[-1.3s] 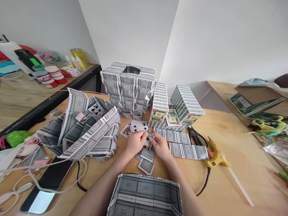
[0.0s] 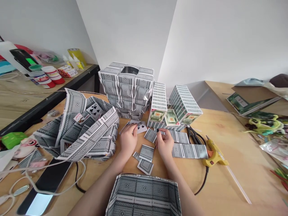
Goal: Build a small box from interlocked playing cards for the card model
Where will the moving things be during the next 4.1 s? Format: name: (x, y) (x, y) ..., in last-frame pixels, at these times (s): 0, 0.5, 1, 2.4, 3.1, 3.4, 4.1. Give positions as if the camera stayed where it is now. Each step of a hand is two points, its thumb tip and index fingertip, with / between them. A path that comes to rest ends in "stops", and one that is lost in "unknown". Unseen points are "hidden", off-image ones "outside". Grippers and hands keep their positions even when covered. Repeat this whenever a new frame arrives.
clubs playing card: (139, 127) (139, 127) (139, 126) (142, 131) (141, 130) (141, 131) (147, 128)
left hand: (136, 128)/(138, 126) (141, 130)/(143, 133) (140, 132)/(142, 125) (137, 131)/(139, 128) (141, 131)/(141, 130) (137, 132)/(140, 128) (147, 137)/(150, 130)
right hand: (158, 132)/(158, 132) (156, 131)/(155, 135) (163, 131)/(159, 137) (156, 132)/(156, 131) (164, 132)/(164, 133) (161, 131)/(161, 132) (154, 132)/(151, 130)

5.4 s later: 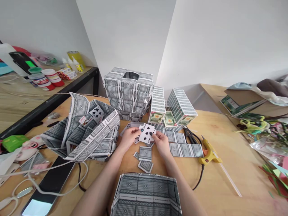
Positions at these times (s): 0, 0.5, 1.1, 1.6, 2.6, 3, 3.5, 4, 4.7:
clubs playing card: (142, 130) (142, 129) (142, 129) (142, 130) (142, 132) (144, 133) (146, 133) stops
left hand: (142, 131)/(143, 131) (142, 131)/(143, 131) (142, 132)/(143, 132) (142, 132)/(143, 131) (140, 131)/(138, 137) (144, 132)/(144, 137) (146, 133)/(146, 133) (146, 134)/(145, 134) (145, 133)/(142, 138)
right hand: (152, 134)/(150, 133) (152, 133)/(150, 132) (151, 134)/(150, 134) (151, 134)/(150, 134) (152, 134)/(151, 134) (153, 135)/(152, 133) (152, 136)/(152, 135) (152, 136)/(151, 136) (151, 137)/(153, 139)

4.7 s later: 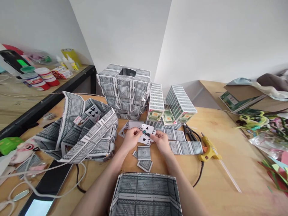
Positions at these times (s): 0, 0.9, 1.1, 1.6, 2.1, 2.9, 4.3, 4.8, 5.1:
left hand: (143, 132)/(141, 137) (142, 129)/(138, 137) (140, 128)/(139, 136) (142, 132)/(140, 136) (141, 132)/(141, 134) (142, 133)/(142, 138) (144, 136)/(145, 140) (144, 137)/(145, 140) (142, 133)/(144, 135)
right hand: (149, 136)/(152, 137) (148, 134)/(148, 134) (149, 133)/(149, 133) (150, 133)/(150, 133) (151, 133)/(148, 132) (151, 133)/(149, 133) (155, 133)/(153, 139) (156, 133)/(154, 131) (154, 133)/(152, 129)

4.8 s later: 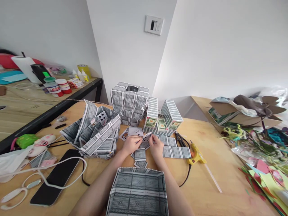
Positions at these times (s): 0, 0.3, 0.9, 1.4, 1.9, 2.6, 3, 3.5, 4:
clubs playing card: (146, 137) (145, 135) (147, 136) (147, 136) (143, 135) (145, 139) (139, 141) (138, 140) (142, 137)
clubs playing card: (146, 137) (146, 134) (147, 136) (147, 136) (145, 137) (145, 139) (141, 139) (139, 139) (142, 136)
left hand: (142, 140)/(142, 144) (140, 137)/(142, 139) (144, 141)/(144, 144) (144, 141)/(145, 143) (140, 136)/(138, 142) (141, 139)/(138, 144) (145, 140)/(144, 138) (143, 137)/(144, 135) (140, 134)/(142, 132)
right hand: (152, 137)/(150, 136) (150, 137)/(148, 135) (150, 137)/(149, 138) (151, 136)/(150, 140) (150, 138)/(148, 137) (148, 139)/(150, 141) (142, 141)/(145, 144) (141, 142)/(143, 147) (144, 139)/(143, 143)

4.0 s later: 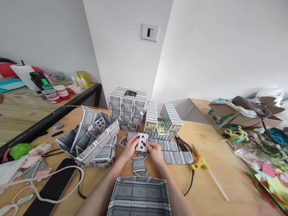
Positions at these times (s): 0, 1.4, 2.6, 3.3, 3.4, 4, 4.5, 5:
clubs playing card: (142, 142) (143, 146) (143, 145) (144, 148) (144, 148) (144, 149) (143, 149) (142, 152)
left hand: (140, 140)/(142, 137) (140, 143)/(143, 138) (140, 142)/(141, 139) (141, 142)/(141, 141) (140, 142)/(141, 142) (139, 144)/(140, 143) (139, 144)/(142, 143) (139, 144)/(142, 145)
right hand: (144, 144)/(144, 149) (148, 144)/(147, 141) (148, 143)/(145, 139) (149, 144)/(146, 141) (149, 144)/(146, 141) (148, 144)/(147, 142) (148, 146)/(149, 145) (148, 142)/(146, 144)

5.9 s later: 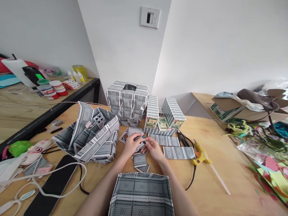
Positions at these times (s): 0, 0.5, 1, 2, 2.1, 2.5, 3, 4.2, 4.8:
clubs playing card: (141, 145) (141, 143) (141, 144) (143, 143) (143, 143) (144, 143) stops
right hand: (145, 141)/(145, 142) (144, 142)/(145, 145) (144, 142)/(144, 144) (148, 138)/(147, 140) (148, 138)/(148, 139) (149, 139)/(149, 140) (149, 140)/(148, 140) (149, 140)/(148, 138) (150, 138)/(149, 139)

